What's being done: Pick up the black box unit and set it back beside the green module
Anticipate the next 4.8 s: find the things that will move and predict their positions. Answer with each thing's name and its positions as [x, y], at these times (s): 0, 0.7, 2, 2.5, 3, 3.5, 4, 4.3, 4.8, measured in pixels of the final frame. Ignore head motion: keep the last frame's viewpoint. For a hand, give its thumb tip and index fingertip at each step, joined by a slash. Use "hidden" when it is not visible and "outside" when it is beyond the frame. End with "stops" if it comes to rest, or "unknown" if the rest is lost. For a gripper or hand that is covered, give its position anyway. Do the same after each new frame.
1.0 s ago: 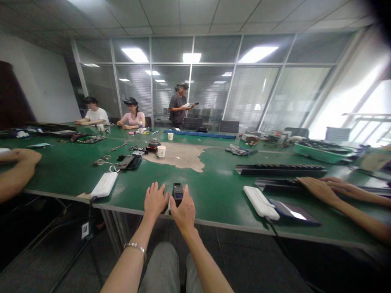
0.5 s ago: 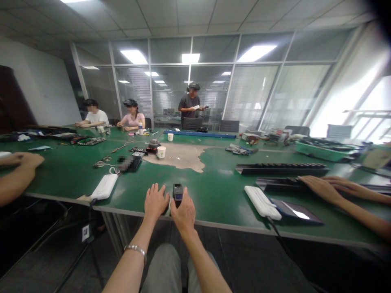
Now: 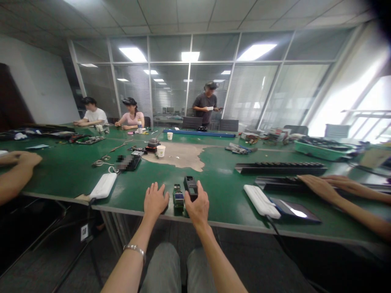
black box casing: [191, 188] [195, 194] [177, 188] [178, 193] [177, 194] [191, 189] [194, 194] stops
right hand: [188, 192]/[199, 181] [192, 196]/[202, 187] [175, 191]/[183, 182] [172, 195]/[185, 184] [174, 198]/[184, 188] [188, 191]/[198, 182] [192, 197]/[200, 187] [197, 197]/[200, 188] [192, 200]/[201, 188]

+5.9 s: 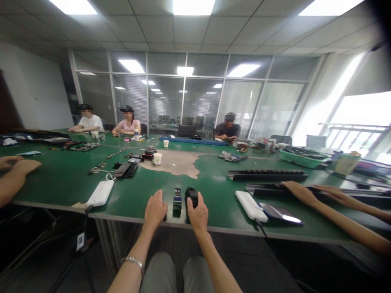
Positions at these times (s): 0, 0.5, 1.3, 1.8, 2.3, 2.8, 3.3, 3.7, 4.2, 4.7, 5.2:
black box casing: [192, 198] [178, 190] [178, 196] [178, 189] [193, 195] [194, 193] [194, 194] [190, 185] [178, 188] [176, 194] [177, 195]
left hand: [162, 202]/[161, 190] [163, 202]/[164, 195] [163, 200]/[164, 199] [165, 193]/[164, 194] [166, 194]/[163, 188] stops
right hand: [191, 198]/[199, 192] [175, 192]/[184, 185] [173, 198]/[184, 191] [176, 193]/[185, 184] [192, 197]/[200, 190] [192, 198]/[201, 189] [192, 199]/[201, 189] [188, 189]/[196, 180] [176, 192]/[184, 182] [175, 200]/[182, 190] [175, 199]/[183, 190]

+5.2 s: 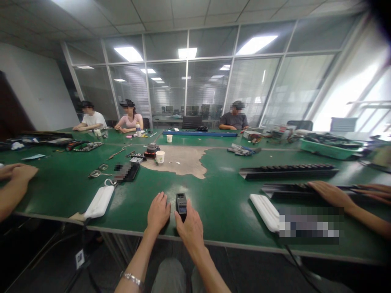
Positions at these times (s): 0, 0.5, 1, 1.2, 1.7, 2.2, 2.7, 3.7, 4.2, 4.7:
black box casing: [181, 206] [197, 200] [197, 207] [197, 207] [197, 207] [198, 201] [181, 201] [180, 206] [189, 196] [197, 204]
right hand: [179, 212]/[188, 200] [195, 205]/[205, 195] [195, 214]/[204, 200] [194, 213]/[205, 200] [196, 212]/[201, 200] [198, 205]/[204, 196] [178, 206]/[186, 192] [178, 211]/[185, 199] [187, 201]/[196, 190] [195, 208]/[204, 198]

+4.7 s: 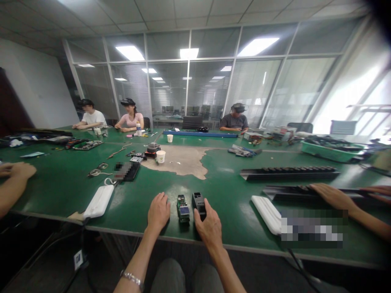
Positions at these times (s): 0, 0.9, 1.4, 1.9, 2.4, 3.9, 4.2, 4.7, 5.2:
black box casing: [199, 205] [199, 205] [198, 201] [184, 201] [182, 205] [186, 198] [201, 198] [202, 203] [202, 204]
right hand: [197, 209]/[206, 199] [198, 210]/[207, 199] [198, 206]/[207, 196] [182, 205]/[192, 194] [179, 210]/[187, 198] [182, 201]/[194, 192] [198, 201]/[208, 192] [199, 207]/[210, 199] [199, 208]/[212, 197]

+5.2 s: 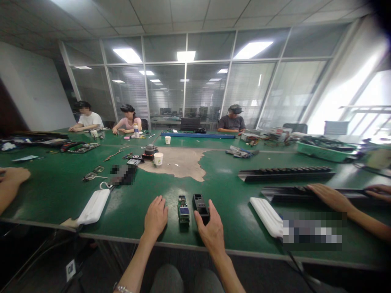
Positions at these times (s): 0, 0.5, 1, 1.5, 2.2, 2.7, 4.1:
black box casing: [200, 208] [199, 207] [196, 200] [183, 202] [183, 208] [182, 207] [198, 207]
right hand: [198, 212]/[210, 200] [198, 212]/[204, 202] [195, 206]/[202, 196] [179, 206]/[188, 195] [177, 212]/[190, 199] [179, 213]/[189, 201] [197, 211]/[206, 202]

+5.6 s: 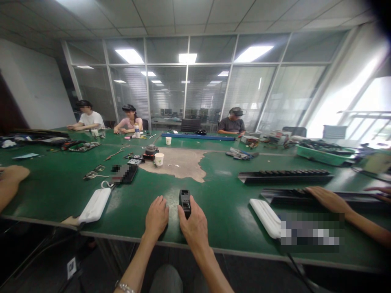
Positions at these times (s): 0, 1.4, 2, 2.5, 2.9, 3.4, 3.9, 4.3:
black box casing: [185, 203] [184, 208] [184, 208] [199, 201] [199, 208] [200, 209] [199, 202] [187, 204]
right hand: [182, 206]/[191, 196] [182, 210]/[192, 203] [183, 211]/[192, 203] [197, 204]/[206, 196] [199, 211]/[207, 203] [198, 213]/[207, 201] [198, 207]/[204, 197] [186, 209]/[191, 198]

